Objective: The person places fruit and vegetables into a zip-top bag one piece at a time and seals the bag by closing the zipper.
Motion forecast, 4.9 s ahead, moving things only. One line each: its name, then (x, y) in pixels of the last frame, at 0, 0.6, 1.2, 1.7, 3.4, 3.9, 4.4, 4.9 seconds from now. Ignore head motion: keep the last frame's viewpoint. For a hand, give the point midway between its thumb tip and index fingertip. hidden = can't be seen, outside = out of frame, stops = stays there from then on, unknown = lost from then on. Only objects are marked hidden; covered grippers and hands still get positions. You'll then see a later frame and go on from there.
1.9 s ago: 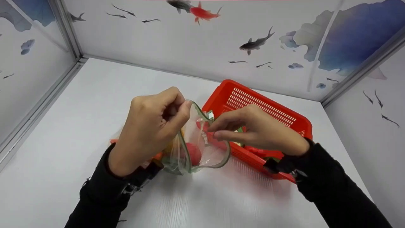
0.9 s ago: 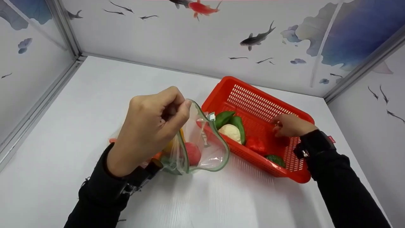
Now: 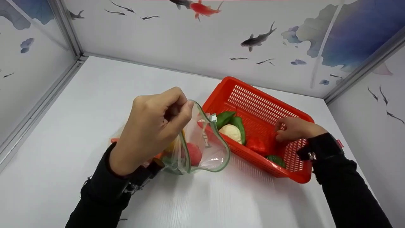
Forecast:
clear zip-top bag with green zipper: (189, 146) (188, 146) (188, 147) (181, 149) (178, 151) (178, 152) (179, 151) (186, 146)
red strawberry: (277, 134) (271, 126) (245, 138) (198, 142) hidden hidden hidden hidden
right hand: (279, 137) (273, 127) (249, 141) (200, 145) unknown

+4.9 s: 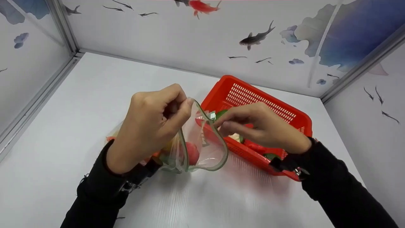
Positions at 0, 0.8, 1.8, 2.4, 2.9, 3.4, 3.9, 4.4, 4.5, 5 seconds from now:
clear zip-top bag with green zipper: (185, 144) (186, 144) (186, 145) (186, 144) (186, 144) (179, 148) (178, 150) (176, 149) (177, 149) (184, 145)
cream-white cauliflower: (234, 136) (228, 131) (233, 127) (248, 115) (243, 125) (201, 137) (178, 148) (172, 151) stops
right hand: (222, 130) (229, 130) (235, 127) (249, 115) (252, 127) (201, 144) (182, 147) (171, 152) (172, 152) (212, 152)

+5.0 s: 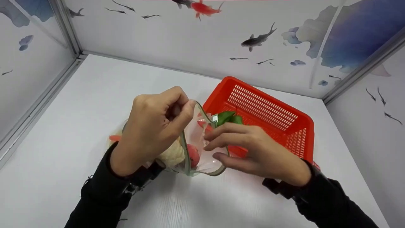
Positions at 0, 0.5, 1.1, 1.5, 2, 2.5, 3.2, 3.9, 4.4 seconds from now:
red bell pepper: (258, 145) (258, 145) (256, 143) (256, 141) (265, 134) (261, 133) (208, 144) (192, 144) (190, 138)
right hand: (214, 153) (253, 127) (256, 146) (257, 142) (268, 133) (266, 135) (213, 147) (197, 146) (188, 128)

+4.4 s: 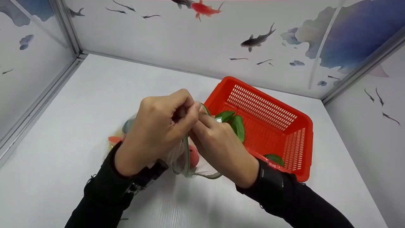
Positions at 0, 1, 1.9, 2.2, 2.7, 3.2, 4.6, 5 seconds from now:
clear zip-top bag with green zipper: (181, 150) (182, 147) (187, 146) (187, 146) (185, 142) (186, 143) (180, 145) (182, 142)
red bell pepper: (190, 136) (185, 125) stops
dark green avocado: (274, 160) (274, 160) (274, 160) (275, 160) (273, 157) (271, 154) (194, 142) (197, 145)
right hand: (188, 126) (198, 138) (264, 153) (269, 163) (270, 165) (269, 154) (196, 146) (204, 148)

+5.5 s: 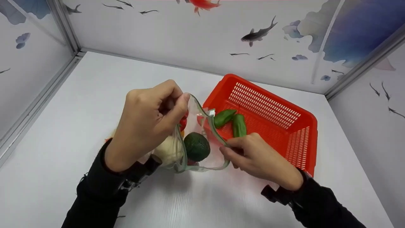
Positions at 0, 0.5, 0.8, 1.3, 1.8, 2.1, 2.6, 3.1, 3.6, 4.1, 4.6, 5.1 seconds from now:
clear zip-top bag with green zipper: (184, 141) (176, 118) (175, 111) (178, 108) (189, 114) (193, 116) (193, 119) (192, 120) (192, 121) (188, 126) (177, 128) (176, 129)
cream-white cauliflower: (169, 150) (164, 132) (166, 123) (169, 123) (172, 137) stops
red bell pepper: (182, 123) (169, 93) (171, 84) (179, 87) (192, 114) stops
dark green avocado: (196, 147) (196, 108) (199, 93) (203, 103) (201, 145) stops
long green pepper: (239, 126) (239, 126) (239, 126) (239, 126) (239, 126) (239, 126) (246, 132) (251, 118) (266, 97) (211, 107) (177, 120) (169, 123)
left hand: (183, 103) (151, 66) (137, 49) (150, 67) (159, 69) (168, 74) (173, 78) (174, 79) (175, 80) (179, 82) (181, 84) (182, 85)
right hand: (225, 154) (221, 93) (220, 77) (215, 101) (241, 97) (244, 110) (240, 125) (251, 112) (279, 96) (231, 115) (184, 123) (181, 122)

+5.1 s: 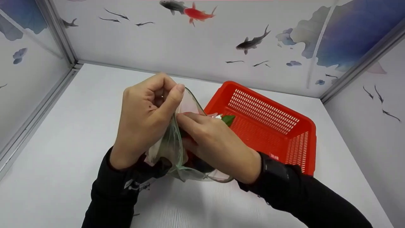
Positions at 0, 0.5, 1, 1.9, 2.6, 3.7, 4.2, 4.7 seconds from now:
clear zip-top bag with green zipper: (177, 141) (179, 140) (189, 139) (191, 139) (190, 140) (190, 142) (186, 146) (181, 148)
long green pepper: (227, 120) (227, 120) (227, 120) (226, 129) (242, 117) (243, 121) (220, 137) (198, 140)
right hand: (182, 133) (181, 133) (234, 104) (221, 139) (240, 121) (264, 126) (245, 142) (207, 146)

